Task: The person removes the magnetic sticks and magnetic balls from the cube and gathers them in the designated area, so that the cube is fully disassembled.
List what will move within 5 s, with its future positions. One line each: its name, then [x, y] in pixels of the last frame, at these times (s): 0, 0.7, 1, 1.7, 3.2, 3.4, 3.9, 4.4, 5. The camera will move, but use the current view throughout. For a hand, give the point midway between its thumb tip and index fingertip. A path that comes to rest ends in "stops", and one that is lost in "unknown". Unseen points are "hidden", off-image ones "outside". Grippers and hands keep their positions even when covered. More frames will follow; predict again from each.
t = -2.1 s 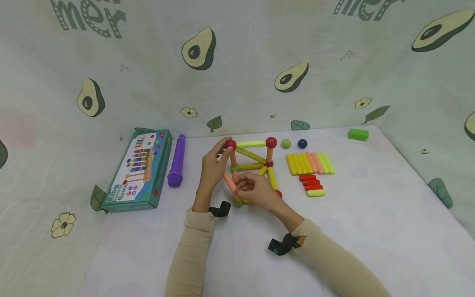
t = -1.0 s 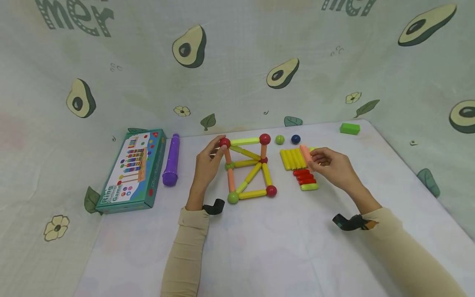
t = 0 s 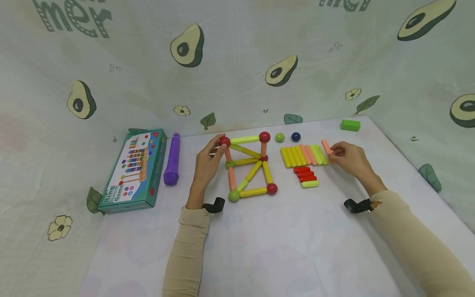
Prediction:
red magnetic ball: [264, 137] [264, 137] [264, 137] [264, 137] [264, 135] [263, 132] [270, 126] [296, 123] [306, 129]
right hand: [334, 154] [333, 155] [332, 156] [331, 148] [263, 134] [263, 131] [270, 126] [298, 121] [309, 128]

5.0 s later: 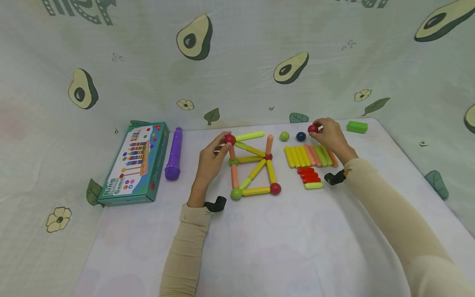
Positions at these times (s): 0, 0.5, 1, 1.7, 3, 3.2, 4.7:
pink magnetic stick: [269, 144] [269, 144] [269, 144] [269, 145] [288, 140] [302, 141] [338, 153]
right hand: [316, 129] [314, 135] [311, 130] [272, 149] [289, 148] [307, 147] [342, 159]

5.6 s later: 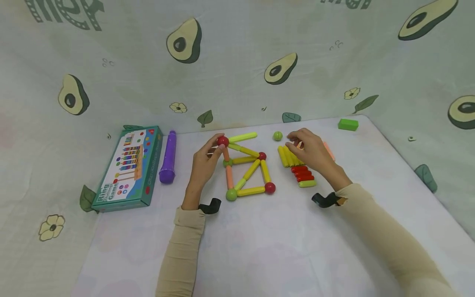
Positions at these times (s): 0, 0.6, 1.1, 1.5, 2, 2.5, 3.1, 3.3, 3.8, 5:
long light green magnetic stick: [243, 137] [242, 137] [243, 142] [253, 145] [291, 141] [316, 141] [333, 142] [336, 144] [333, 150] [334, 152]
right hand: [290, 142] [254, 137] [251, 144] [263, 146] [302, 145] [328, 144] [345, 145] [348, 147] [342, 154] [258, 153]

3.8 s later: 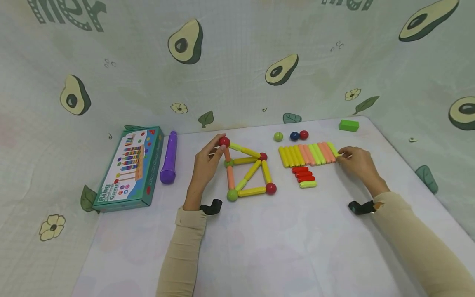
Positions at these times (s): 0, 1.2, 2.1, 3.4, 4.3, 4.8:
yellow magnetic stick: [251, 152] [251, 152] [253, 145] [295, 142] [329, 144] [341, 146]
right hand: [343, 155] [259, 154] [255, 154] [302, 148] [338, 150] [348, 150]

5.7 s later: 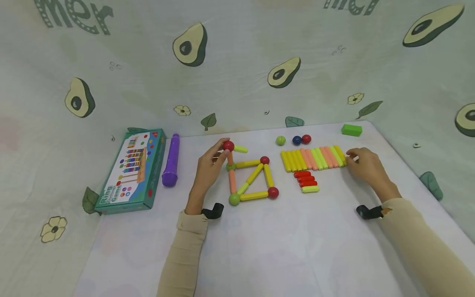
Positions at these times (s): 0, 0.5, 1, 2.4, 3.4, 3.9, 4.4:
short light green magnetic stick: [241, 149] [241, 149] [241, 149] [269, 163] [308, 186] [313, 190] [310, 192]
right hand: [350, 157] [299, 152] [257, 151] [273, 166] [316, 191] [320, 195] [320, 195]

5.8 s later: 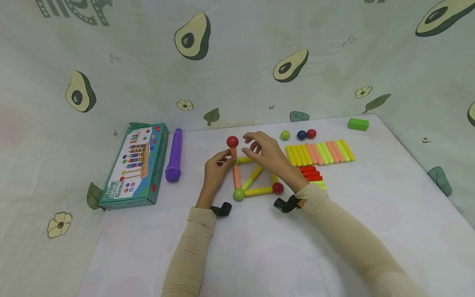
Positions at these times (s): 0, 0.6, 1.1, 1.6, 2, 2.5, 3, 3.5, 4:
red magnetic ball: [232, 142] [229, 133] [280, 133] [309, 129] [321, 128] [324, 130] stops
right hand: [244, 144] [229, 134] [279, 133] [312, 130] [325, 127] [328, 130] [326, 132] [313, 128] [252, 151]

